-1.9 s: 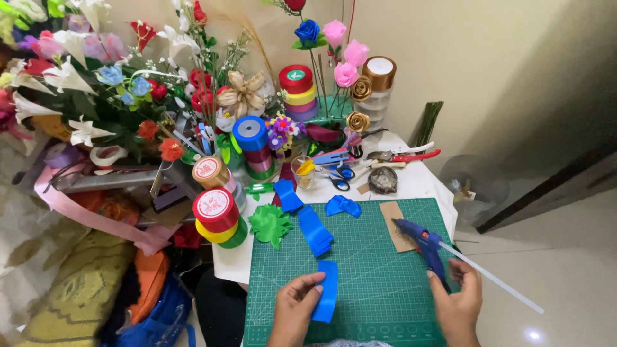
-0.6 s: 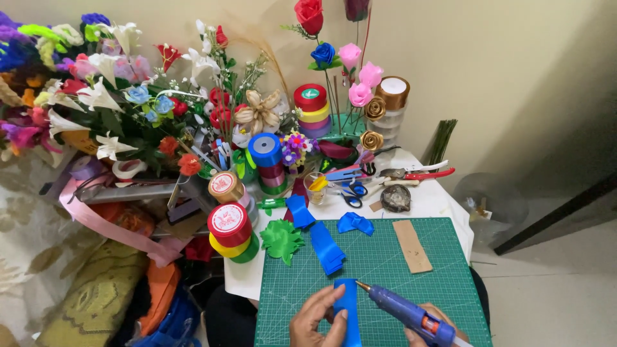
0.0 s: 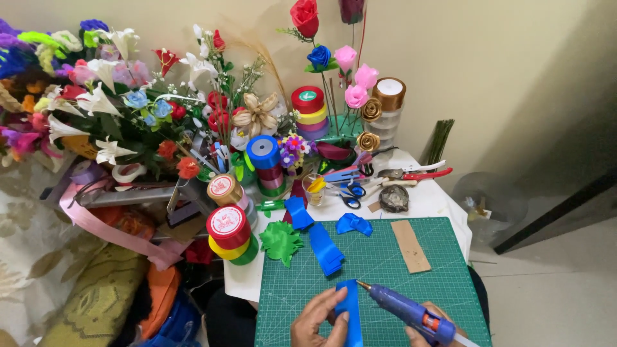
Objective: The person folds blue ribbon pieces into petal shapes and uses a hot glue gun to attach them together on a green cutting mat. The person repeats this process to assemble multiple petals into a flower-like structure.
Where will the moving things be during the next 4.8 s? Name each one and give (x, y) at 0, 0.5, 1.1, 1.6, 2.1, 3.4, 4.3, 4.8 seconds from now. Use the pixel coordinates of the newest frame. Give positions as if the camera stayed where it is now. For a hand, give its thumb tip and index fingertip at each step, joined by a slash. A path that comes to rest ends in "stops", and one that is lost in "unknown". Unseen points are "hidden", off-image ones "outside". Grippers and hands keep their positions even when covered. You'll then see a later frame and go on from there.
blue hot glue gun: (409, 312) (407, 312) (407, 313) (406, 311) (405, 326) (395, 329) (406, 301) (433, 254)
blue ribbon piece: (349, 312) (349, 312) (349, 313) (350, 313) (327, 291) (319, 286) (318, 287) (343, 298)
left hand: (345, 314)/(342, 289) (346, 315)/(342, 290) (345, 316)/(342, 291) (345, 316)/(342, 292) (328, 298)/(315, 270) (324, 294)/(305, 269) (320, 294)/(303, 270) (345, 305)/(338, 280)
right hand: (404, 325)/(410, 323) (403, 325)/(410, 323) (406, 323)/(414, 319) (403, 326)/(414, 316) (402, 339)/(403, 326) (392, 344)/(400, 343) (407, 315)/(411, 311) (428, 264)/(436, 256)

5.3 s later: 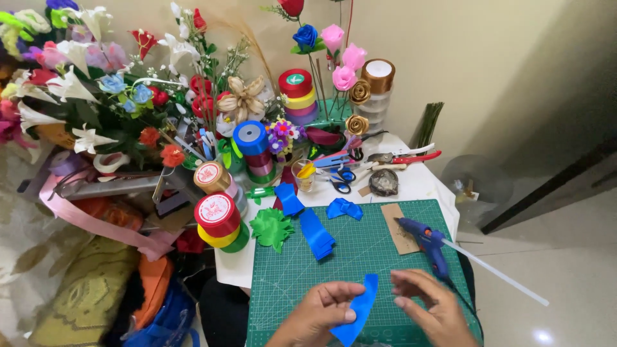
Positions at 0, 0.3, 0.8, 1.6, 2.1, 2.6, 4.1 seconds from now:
blue ribbon piece: (359, 310) (365, 314) (350, 275) (343, 275) (344, 279) (344, 279) (354, 291)
left hand: (356, 313)/(363, 290) (359, 320)/(371, 299) (339, 285)/(345, 292) (340, 278)/(351, 283) (340, 279)/(353, 284) (340, 281)/(352, 280) (346, 291)/(339, 265)
right hand: (398, 296)/(392, 272) (379, 297)/(369, 290) (372, 296)/(369, 287) (358, 289)/(364, 294) (357, 286)/(366, 293) (356, 284)/(369, 288) (362, 277)/(358, 268)

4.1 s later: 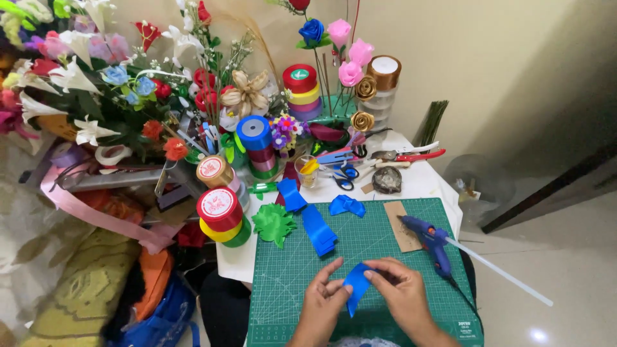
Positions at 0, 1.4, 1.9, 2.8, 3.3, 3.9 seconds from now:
blue ribbon piece: (357, 285) (346, 297) (344, 287) (348, 277) (352, 273) (335, 266)
left hand: (349, 285)/(342, 259) (343, 276)/(334, 253) (343, 272)/(317, 248) (347, 281)/(322, 253) (353, 281)/(330, 255) (337, 273)/(312, 246)
right hand: (365, 272)/(361, 262) (364, 297)/(354, 281) (358, 287)/(354, 283) (366, 276)/(358, 274) (359, 285)/(363, 293) (427, 250)/(440, 243)

